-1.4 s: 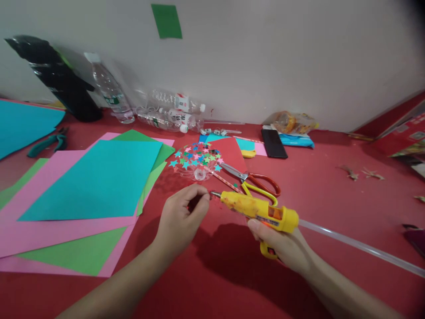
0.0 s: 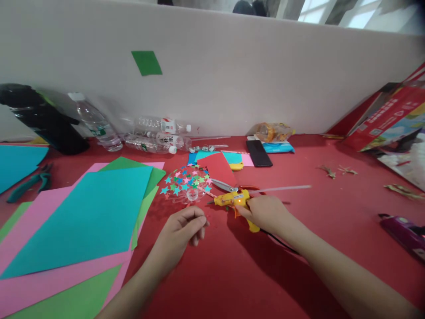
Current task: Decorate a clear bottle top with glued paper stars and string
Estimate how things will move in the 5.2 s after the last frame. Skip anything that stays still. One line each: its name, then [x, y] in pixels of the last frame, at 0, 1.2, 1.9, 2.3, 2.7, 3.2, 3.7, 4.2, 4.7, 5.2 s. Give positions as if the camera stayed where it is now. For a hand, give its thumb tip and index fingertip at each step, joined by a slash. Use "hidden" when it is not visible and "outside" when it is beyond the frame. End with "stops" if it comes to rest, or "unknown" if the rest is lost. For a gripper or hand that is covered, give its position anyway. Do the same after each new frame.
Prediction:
yellow hot glue gun: [239, 199] [250, 222] stops
left hand: [207, 218]/[206, 227] [199, 202]/[202, 190] [200, 204]/[206, 196] [200, 204]/[206, 198] [199, 201]/[205, 200] [196, 201]/[203, 203] [196, 199]/[202, 203] [197, 198]/[203, 202] [198, 200]/[203, 201] [197, 203]/[201, 198]
right hand: [239, 203]/[253, 216] [212, 197]/[215, 201] [214, 194]/[215, 203] [211, 197]/[212, 202] [209, 199]/[210, 201] [209, 199]/[209, 201] [210, 199]/[210, 202] [211, 198]/[210, 201] [212, 197]/[211, 201] [210, 197]/[203, 195]

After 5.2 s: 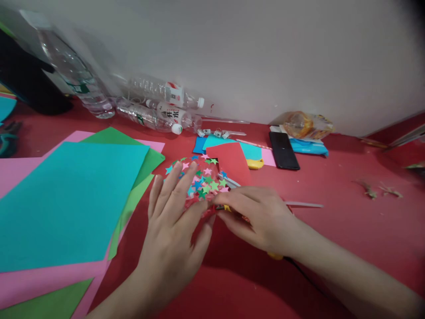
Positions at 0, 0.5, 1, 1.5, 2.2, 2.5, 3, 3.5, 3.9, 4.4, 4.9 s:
yellow hot glue gun: [275, 255] [275, 255] [275, 255] [275, 255] [275, 255] [275, 255] [275, 255] [275, 255] [257, 214] [306, 240] [277, 265]
small red paper star: hidden hidden hidden hidden hidden hidden [224, 258] [231, 269] [212, 259] [195, 239] [200, 235]
left hand: [202, 214]/[210, 210] [199, 217]/[209, 207] [199, 218]/[220, 204] [190, 199]/[182, 167] [185, 215]/[179, 192] [205, 245]/[203, 247] [227, 265]/[222, 286] [227, 275]/[226, 294] [211, 254]/[209, 267] [191, 238]/[192, 246] [197, 242]/[201, 252]
right hand: [224, 212]/[214, 207] [220, 212]/[213, 207] [232, 207]/[223, 201] [245, 196]/[234, 188] [226, 243]/[230, 247] [222, 234]/[224, 239] [236, 276]/[226, 269] [236, 268]/[240, 282] [258, 227]/[272, 233] [290, 268]/[279, 260] [259, 279]/[258, 285]

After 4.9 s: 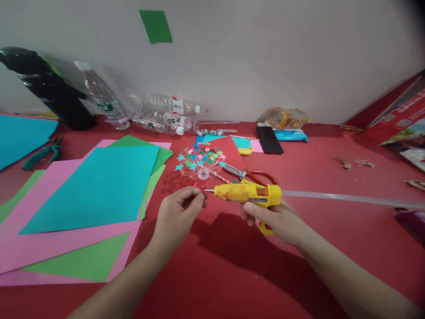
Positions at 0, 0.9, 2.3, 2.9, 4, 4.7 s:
yellow hot glue gun: [252, 195] [252, 195] hidden [233, 210] [222, 211] [222, 211]
small red paper star: [203, 191] [203, 192] [184, 182] [207, 197] [199, 181] [202, 183]
left hand: [201, 195]/[204, 202] [202, 195]/[205, 201] [181, 180]/[184, 186] [206, 194]/[205, 203] [197, 182]/[200, 178] [193, 184]/[201, 181]
right hand: [242, 205]/[245, 217] [241, 204]/[255, 220] unknown

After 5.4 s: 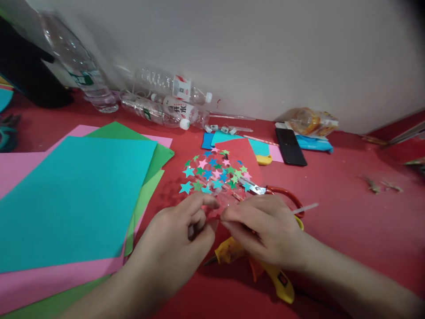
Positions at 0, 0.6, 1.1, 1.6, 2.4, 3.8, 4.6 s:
small red paper star: [219, 217] [219, 213] [219, 211] [218, 210] [213, 206] [216, 205] hidden
left hand: [202, 225]/[216, 213] [212, 220]/[216, 216] [210, 215]/[217, 216] [209, 220]/[217, 218] [211, 208]/[213, 210] [214, 207]/[212, 213] [223, 212]/[222, 214]
right hand: [227, 220]/[226, 226] [226, 215]/[223, 219] [225, 214]/[225, 219] [225, 214]/[225, 219] [239, 211]/[235, 213] [236, 212]/[233, 216] [247, 215]/[239, 206]

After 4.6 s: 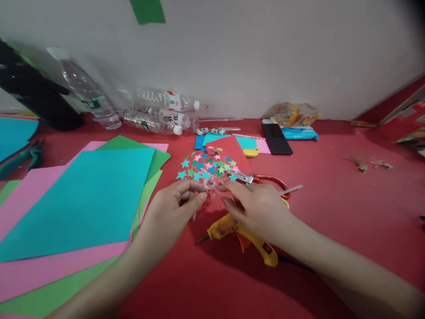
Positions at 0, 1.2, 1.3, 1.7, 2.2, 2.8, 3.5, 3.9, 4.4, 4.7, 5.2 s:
small green paper star: hidden hidden hidden hidden [242, 191] [242, 191] [242, 191] hidden hidden hidden [236, 220]
left hand: [206, 193]/[207, 196] [200, 197]/[204, 195] [193, 192]/[198, 190] [187, 185]/[191, 180] [184, 183]/[183, 174] [200, 209]/[193, 220] [222, 222]/[213, 240] [259, 247]/[263, 258] [238, 233]/[241, 240] [236, 226]/[235, 236] [241, 225]/[235, 232]
right hand: [229, 196]/[223, 190] [229, 198]/[222, 195] [232, 199]/[225, 198] [224, 200]/[218, 195] [248, 173]/[241, 166] [251, 208]/[253, 212] [264, 234]/[266, 234] [244, 193]/[246, 195] [242, 189]/[243, 189] [242, 189]/[241, 192] [242, 215]/[244, 225]

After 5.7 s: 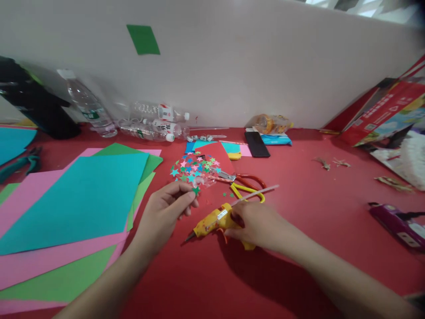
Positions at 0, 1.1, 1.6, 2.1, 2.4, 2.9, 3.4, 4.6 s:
yellow hot glue gun: [222, 220] [251, 203] [251, 209] [250, 208] [250, 209] [251, 209] [250, 212] [223, 221]
small green paper star: [197, 191] [197, 202] [199, 203] [200, 203] [200, 203] [200, 203] [200, 204] [203, 211]
left hand: [194, 193]/[193, 198] [196, 204]/[195, 210] [195, 205]/[197, 215] [196, 207]/[197, 216] [197, 206]/[197, 215] [197, 207]/[198, 215] [194, 208]/[197, 214] [202, 212]/[198, 219]
right hand: [231, 229]/[242, 228] [239, 219]/[239, 228] [236, 218]/[244, 229] [236, 217]/[230, 212] [235, 218]/[231, 218] [235, 219]/[229, 214] [233, 221]/[229, 218] [215, 209]/[214, 212]

